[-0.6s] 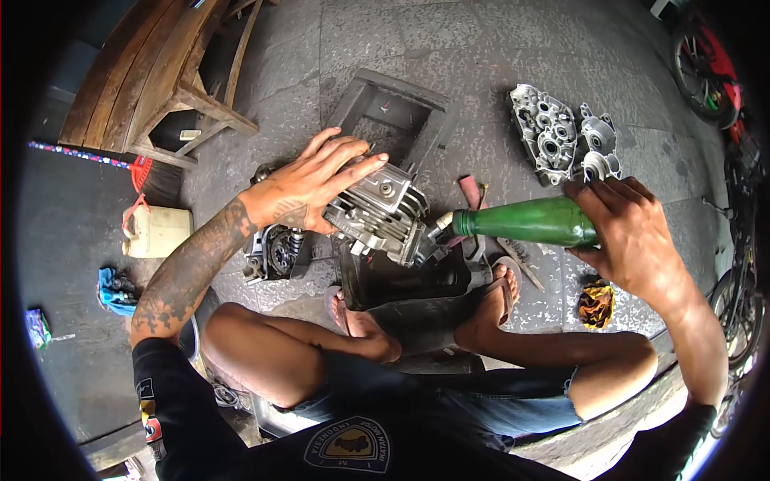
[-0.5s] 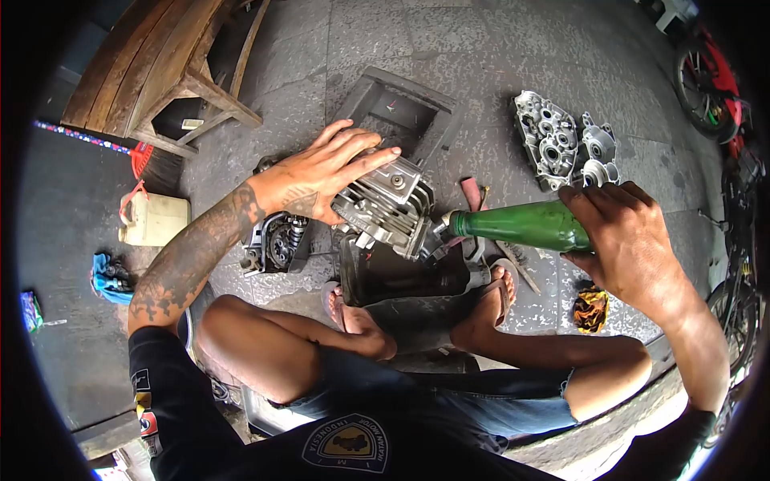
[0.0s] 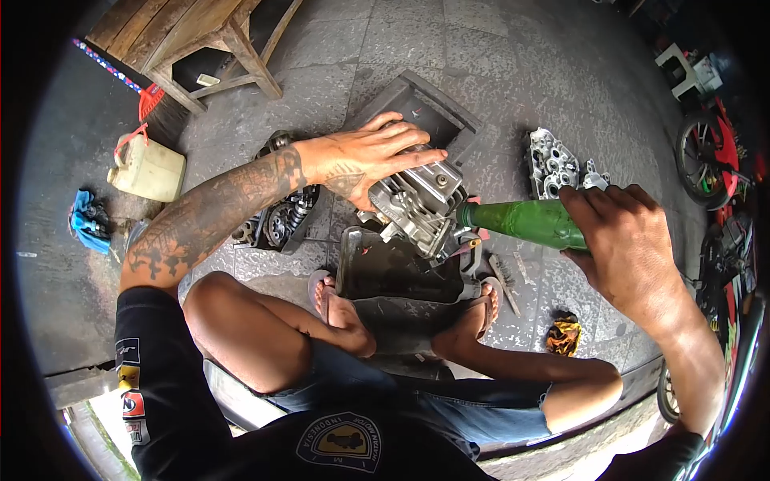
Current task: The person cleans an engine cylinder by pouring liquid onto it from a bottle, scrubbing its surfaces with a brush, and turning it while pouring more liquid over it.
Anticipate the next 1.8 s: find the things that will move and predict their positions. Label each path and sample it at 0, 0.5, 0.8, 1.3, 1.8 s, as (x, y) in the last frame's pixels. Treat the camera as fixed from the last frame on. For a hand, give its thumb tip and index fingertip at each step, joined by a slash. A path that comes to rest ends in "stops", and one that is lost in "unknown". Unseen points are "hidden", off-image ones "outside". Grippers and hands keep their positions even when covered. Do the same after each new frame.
green plastic bottle: (538, 222) (533, 237) (534, 242) (524, 221) (513, 216)
right hand: (577, 242)/(574, 196) (578, 253)/(568, 205) (585, 262)/(571, 206) (584, 243)/(562, 178) (581, 238)/(549, 164)

